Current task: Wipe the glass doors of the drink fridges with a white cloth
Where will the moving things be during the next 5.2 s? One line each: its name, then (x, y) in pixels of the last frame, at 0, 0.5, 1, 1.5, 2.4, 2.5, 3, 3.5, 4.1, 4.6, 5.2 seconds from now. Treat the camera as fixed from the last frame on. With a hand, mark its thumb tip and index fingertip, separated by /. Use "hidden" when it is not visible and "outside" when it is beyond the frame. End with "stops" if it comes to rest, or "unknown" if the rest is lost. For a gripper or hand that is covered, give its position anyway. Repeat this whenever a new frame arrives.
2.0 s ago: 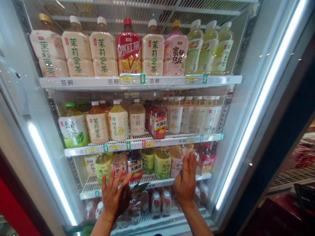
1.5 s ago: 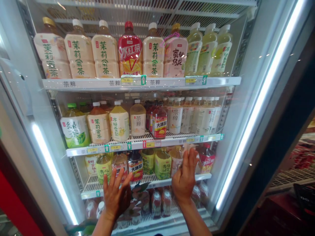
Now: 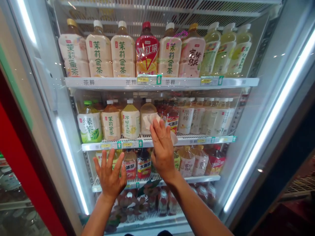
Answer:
white cloth: (155, 123) (137, 125) (137, 133) (138, 131) (178, 130) (159, 155) (170, 157) (175, 164) (182, 140) (155, 151) (147, 175)
left hand: (122, 163)/(123, 154) (121, 165)/(122, 155) (120, 167)/(124, 156) (119, 167)/(124, 156) (134, 170)/(138, 160) (146, 170)/(152, 160) (161, 162)/(168, 150) (158, 161)/(169, 150) (152, 169)/(160, 159) (134, 173)/(139, 163) (134, 176)/(139, 165)
right hand: (157, 146)/(153, 131) (140, 144)/(130, 132) (147, 151)/(133, 143) (146, 150)/(134, 140) (169, 155)/(177, 138) (165, 172)/(164, 157) (173, 174)/(176, 160) (174, 181)/(177, 168) (169, 167)/(180, 153) (148, 173)/(153, 159) (143, 191)/(144, 179)

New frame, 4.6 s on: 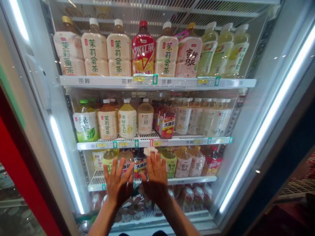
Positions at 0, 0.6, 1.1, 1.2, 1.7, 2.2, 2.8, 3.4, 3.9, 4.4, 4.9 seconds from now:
white cloth: (151, 151) (143, 175) (147, 174) (148, 170) (153, 163) (195, 163) (223, 179) (177, 169) (160, 156) (140, 137) (117, 113)
left hand: (130, 173)/(133, 164) (129, 176)/(134, 165) (129, 176)/(134, 166) (129, 176)/(134, 166) (129, 175)/(133, 166) (128, 174)/(133, 165) (155, 186)/(163, 176) (156, 181)/(165, 171) (128, 159)/(136, 147) (114, 155)/(113, 142) (102, 163)/(95, 150)
right hand: (144, 173)/(148, 160) (138, 191)/(139, 179) (142, 189)/(144, 176) (142, 187)/(144, 174) (144, 184)/(150, 170) (176, 179)/(187, 169) (201, 184)/(221, 180) (166, 189)/(178, 173) (160, 177)/(164, 158) (141, 165)/(133, 145) (115, 154)/(111, 127)

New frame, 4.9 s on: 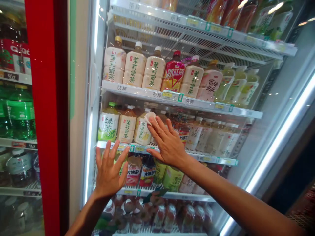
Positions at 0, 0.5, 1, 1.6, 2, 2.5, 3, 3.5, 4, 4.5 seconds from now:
white cloth: (150, 119) (133, 120) (153, 137) (184, 162) (192, 166) (205, 178) (191, 168) (175, 159) (163, 159) (176, 152)
left hand: (126, 162)/(129, 148) (121, 164)/(121, 151) (137, 164)/(140, 151) (166, 173)/(176, 162) (180, 181)/(191, 171) (162, 185)/(174, 176) (152, 185)/(164, 175) (142, 180)/(152, 169) (138, 189)/(146, 175) (140, 187)/(147, 174)
right hand: (142, 156)/(143, 130) (131, 158)/(129, 130) (152, 167)/(153, 143) (180, 182)/(186, 163) (185, 180)/(194, 167) (189, 190)/(203, 177) (174, 185)/(187, 172) (161, 180)/(172, 165) (154, 179)/(161, 163) (160, 169)/(173, 157)

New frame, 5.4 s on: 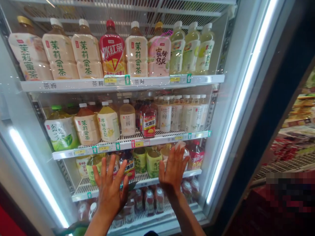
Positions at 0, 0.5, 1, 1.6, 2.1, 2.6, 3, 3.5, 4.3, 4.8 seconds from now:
white cloth: (180, 145) (202, 157) (216, 161) (176, 151) (128, 161) (97, 157) (93, 166) (131, 137) (182, 148) (197, 150)
left hand: (125, 175)/(126, 163) (140, 173)/(145, 160) (155, 173)/(163, 160) (130, 171)/(133, 157) (104, 174)/(98, 162) (84, 177)/(70, 165) (85, 177)/(73, 165) (98, 174)/(90, 161) (136, 166)/(142, 153) (146, 167)/(155, 154)
right hand: (160, 162)/(171, 151) (180, 169)/(195, 159) (194, 170)/(210, 162) (158, 168)/(171, 154) (125, 183)/(126, 163) (97, 182)/(92, 160) (101, 190)/(91, 166) (128, 164)/(123, 146) (170, 168)/(179, 151) (181, 170)/(192, 154)

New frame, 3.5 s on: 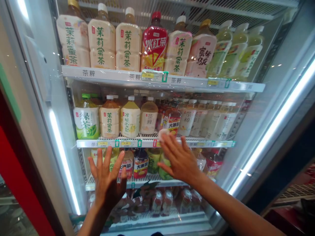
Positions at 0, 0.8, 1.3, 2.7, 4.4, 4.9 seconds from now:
white cloth: (164, 135) (211, 153) (227, 158) (220, 74) hidden hidden
left hand: (123, 167)/(123, 153) (164, 165)/(178, 153) (174, 167)/(193, 156) (141, 137)/(152, 115) unknown
right hand: (156, 162)/(158, 143) (194, 172)/(210, 156) (206, 176)/(223, 162) (179, 121)/(204, 87) unknown

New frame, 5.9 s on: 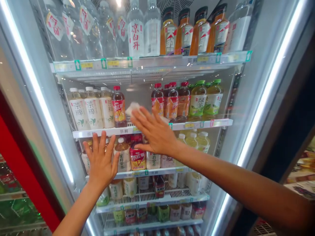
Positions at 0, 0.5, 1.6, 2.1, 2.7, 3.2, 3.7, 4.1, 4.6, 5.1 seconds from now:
white cloth: (133, 110) (114, 128) (205, 118) (187, 140) (160, 122) (120, 122) (115, 147) (148, 144) (184, 142) (236, 137)
left hand: (117, 152)/(114, 136) (102, 150)/(97, 133) (168, 158)/(176, 143) (168, 161)/(175, 146) (134, 161)/(136, 147) (103, 163)/(98, 149) (107, 162)/(103, 149) (135, 159)/(138, 146) (166, 160)/(175, 147) unknown
right hand: (134, 153)/(130, 123) (122, 157)/(113, 130) (185, 152)/(194, 131) (183, 160)/(193, 140) (149, 154)/(152, 133) (120, 159)/(114, 138) (127, 167)/(115, 151) (156, 163)/(151, 146) (186, 159)/(193, 143) (206, 153)/(224, 139)

